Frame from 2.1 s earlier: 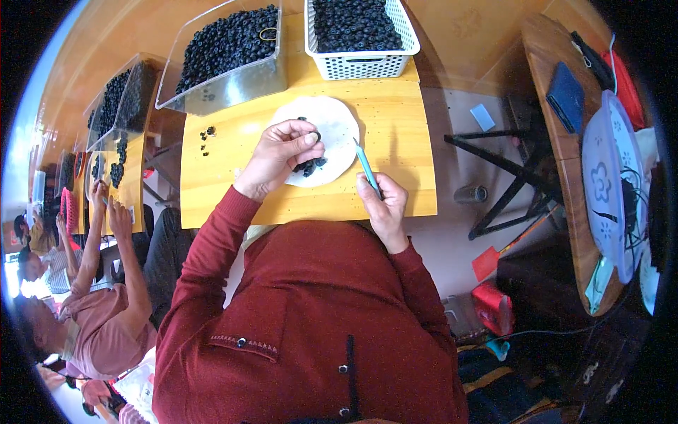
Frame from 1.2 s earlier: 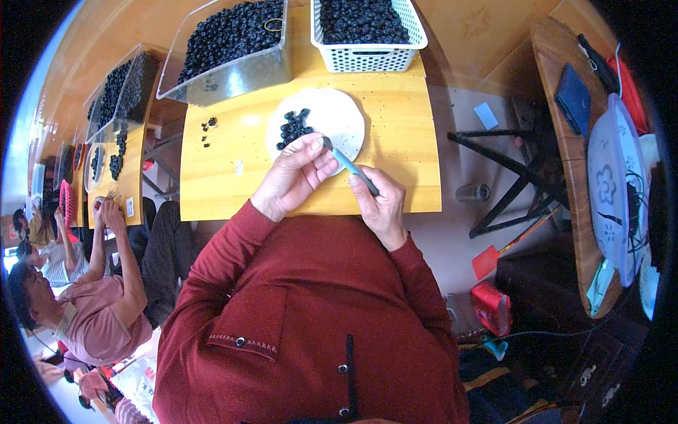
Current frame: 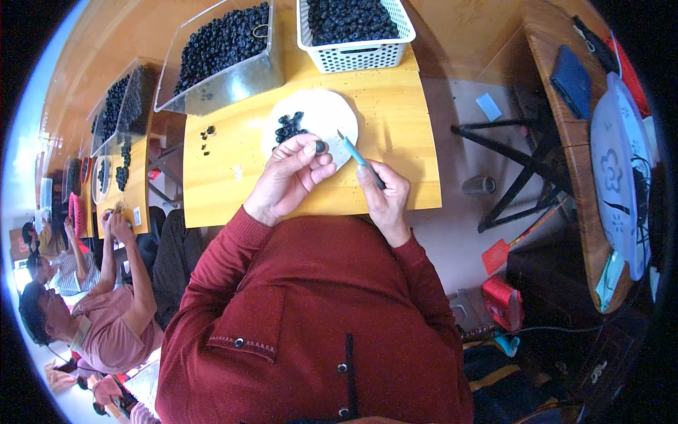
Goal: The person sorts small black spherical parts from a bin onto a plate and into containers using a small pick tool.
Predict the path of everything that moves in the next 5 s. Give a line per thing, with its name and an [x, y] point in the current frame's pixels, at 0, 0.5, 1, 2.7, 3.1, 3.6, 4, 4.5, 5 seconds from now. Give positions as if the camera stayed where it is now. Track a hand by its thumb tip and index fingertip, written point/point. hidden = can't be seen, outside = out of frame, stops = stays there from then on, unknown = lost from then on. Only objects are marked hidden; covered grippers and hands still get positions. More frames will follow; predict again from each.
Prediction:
teal and black craft knife: [360, 160] [363, 156] [371, 154] [374, 152] [349, 151] [331, 157] [336, 163] [376, 151] [356, 158]
small black bead: hidden hidden hidden [287, 130] [293, 132] [296, 135] [303, 145] [307, 154] [338, 177]
left hand: [307, 148]/[317, 140] [317, 66]/[318, 63] [309, 99]/[309, 90] [280, 134]/[285, 122] [283, 137]/[289, 124] [285, 139]/[291, 127] [295, 146]/[293, 138] [304, 155]/[287, 151] [334, 181]/[322, 172]
right hand: [360, 168]/[360, 162] [365, 167]/[364, 164] [371, 164]/[368, 161] [370, 163]/[370, 160] [352, 164]/[355, 153] [335, 168]/[342, 154] [338, 170]/[343, 158] [378, 157]/[379, 148] [347, 167]/[349, 165]

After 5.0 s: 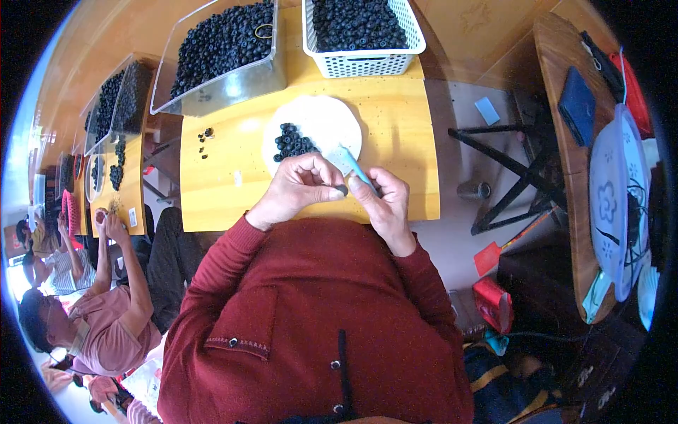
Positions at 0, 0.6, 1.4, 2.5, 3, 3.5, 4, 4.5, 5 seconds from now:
teal and black craft knife: [359, 172] [379, 174] [383, 171] [383, 172] [376, 169] [351, 176] [351, 178] [361, 171] [366, 170]
small black bead: hidden hidden [290, 130] [308, 131] [314, 143] [317, 155] [322, 162] [314, 167] [317, 161]
left hand: [337, 194]/[325, 185] [338, 46]/[333, 37] [289, 133]/[294, 126] [305, 136]/[309, 124] [312, 149]/[313, 135] [313, 161]/[313, 149] [317, 167]/[316, 158] [309, 175]/[306, 163] [313, 170]/[314, 152]
right hand: [351, 181]/[351, 178] [371, 180]/[373, 176] [375, 178]/[376, 176] [374, 179]/[375, 177] [370, 179]/[371, 176] [353, 183]/[355, 176] [353, 184]/[356, 173] [361, 178]/[364, 169] [367, 177]/[369, 170]

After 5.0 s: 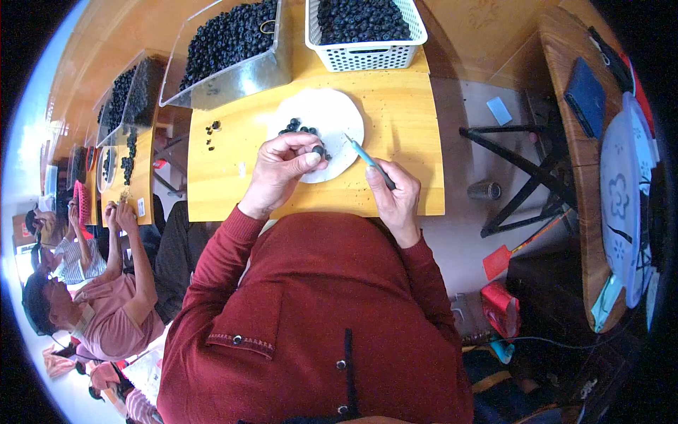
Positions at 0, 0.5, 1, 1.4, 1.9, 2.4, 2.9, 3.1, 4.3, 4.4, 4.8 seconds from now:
teal and black craft knife: [369, 161] [381, 160] [385, 157] [385, 157] [389, 154] [391, 155] [392, 155] [391, 155] [373, 159] [365, 159] [343, 165]
small black bead: [318, 151] [333, 158] [332, 146] hidden hidden hidden hidden hidden hidden hidden hidden
left hand: [313, 160]/[314, 141] [328, 161]/[334, 154] [329, 147]/[329, 144] [342, 72]/[339, 69] [310, 99]/[310, 92] [294, 123]/[299, 116] [300, 120]/[304, 114] [302, 118]/[308, 112] [299, 136]/[307, 129] [300, 138]/[308, 131] [302, 146]/[310, 139]
right hand: [369, 168]/[372, 161] [378, 166]/[377, 160] [385, 164]/[381, 161] [385, 164]/[381, 162] [389, 163]/[383, 159] [389, 163]/[383, 159] [390, 161]/[384, 158] [390, 162]/[383, 157] [372, 165]/[373, 163] [366, 168]/[368, 164] [347, 173]/[353, 165]

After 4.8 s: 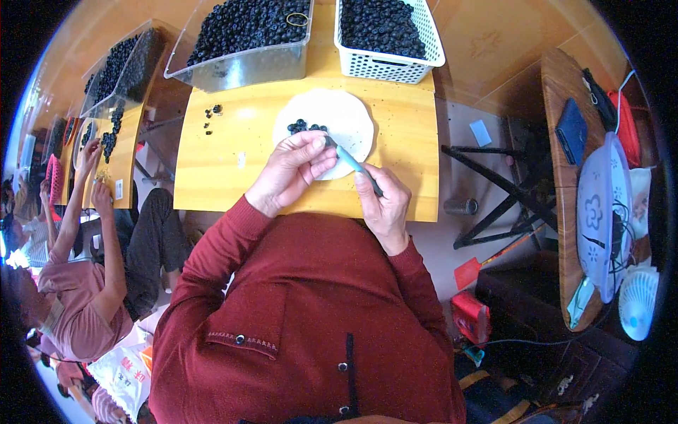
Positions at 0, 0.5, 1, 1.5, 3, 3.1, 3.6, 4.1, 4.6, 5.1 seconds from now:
teal and black craft knife: [355, 165] [355, 171] [371, 162] [378, 161] [389, 164] [389, 163] [388, 165] [376, 163] [361, 168] [363, 170]
small black bead: [327, 141] [329, 150] [333, 159] [332, 145] hidden hidden hidden hidden hidden hidden
small black bead: hidden hidden hidden hidden [323, 129] [323, 129] [334, 122] [335, 130] [335, 139] [337, 146]
left hand: [315, 141]/[324, 136] [318, 150]/[325, 144] [324, 159]/[329, 151] [321, 146]/[327, 140] [320, 131]/[324, 126] [320, 131]/[325, 125] [333, 128]/[342, 122] [328, 132]/[334, 125] [324, 139]/[333, 131] [327, 147]/[334, 142]
right hand: [359, 174]/[363, 166] [358, 178]/[361, 170] [375, 169]/[372, 163] [380, 168]/[377, 165] [390, 172]/[385, 169] [390, 171]/[384, 169] [389, 172]/[384, 169] [380, 173]/[377, 170] [365, 175]/[365, 172] [367, 176]/[366, 171]

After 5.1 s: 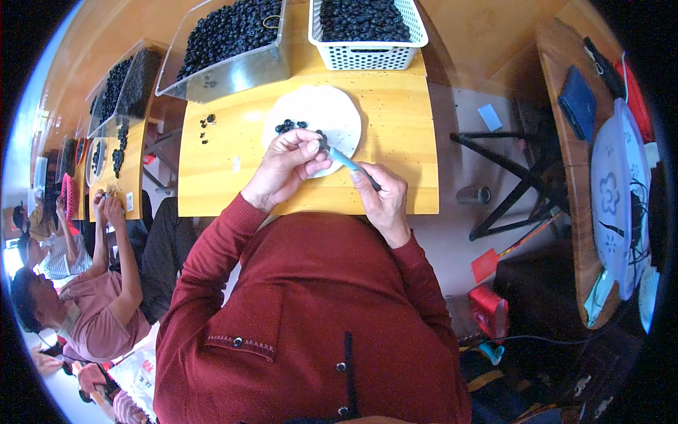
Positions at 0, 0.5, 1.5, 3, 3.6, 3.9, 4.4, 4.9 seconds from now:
teal and black craft knife: [352, 165] [361, 159] [382, 151] [386, 158] [366, 165] [352, 163] [351, 165] [359, 163]
small black bead: [322, 143] [333, 161] [340, 160] hidden hidden hidden hidden hidden
small black bead: hidden hidden hidden [319, 123] [318, 133] [319, 140] [322, 144] [316, 148]
left hand: [311, 145]/[319, 139] [325, 161]/[327, 155] [333, 163]/[325, 154] [313, 130]/[321, 123] [316, 140]/[317, 130] [318, 144]/[316, 132] [320, 149]/[313, 137] [314, 154]/[291, 147]
right hand: [355, 171]/[357, 166] [354, 171]/[352, 159] [369, 166]/[365, 172] [374, 170]/[371, 173] [360, 171]/[361, 174] [355, 170]/[355, 163] [353, 171]/[353, 165] [361, 167]/[357, 164]

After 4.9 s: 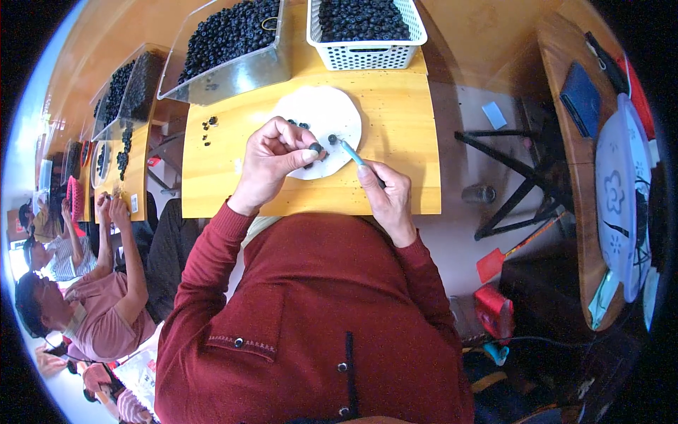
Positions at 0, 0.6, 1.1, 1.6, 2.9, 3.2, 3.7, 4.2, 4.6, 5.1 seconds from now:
teal and black craft knife: [360, 162] [369, 159] [380, 156] [382, 157] [365, 158] [358, 161] [361, 163] [356, 168] [365, 166] [356, 147]
small black bead: [316, 148] [324, 134] hidden hidden hidden hidden hidden hidden hidden hidden
small black bead: [333, 139] [333, 139] [333, 139] [332, 136] [327, 133] [332, 136] [336, 141] [328, 147] [326, 145] [343, 160]
left hand: [313, 154]/[291, 147] [322, 138]/[318, 130] [346, 63]/[340, 52] [330, 143]/[336, 133] [321, 135]/[322, 127] [325, 139]/[325, 128] [329, 143]/[326, 134] [318, 149]/[304, 147] [318, 147]/[303, 144] [338, 165]/[324, 158]
right hand: [362, 167]/[359, 164] [370, 166]/[366, 162] [380, 163]/[373, 161] [381, 164]/[373, 162] [366, 166]/[365, 165] [359, 169]/[360, 165] [363, 170]/[361, 165] [356, 173]/[356, 168] [364, 173]/[362, 168] [351, 160]/[350, 170]

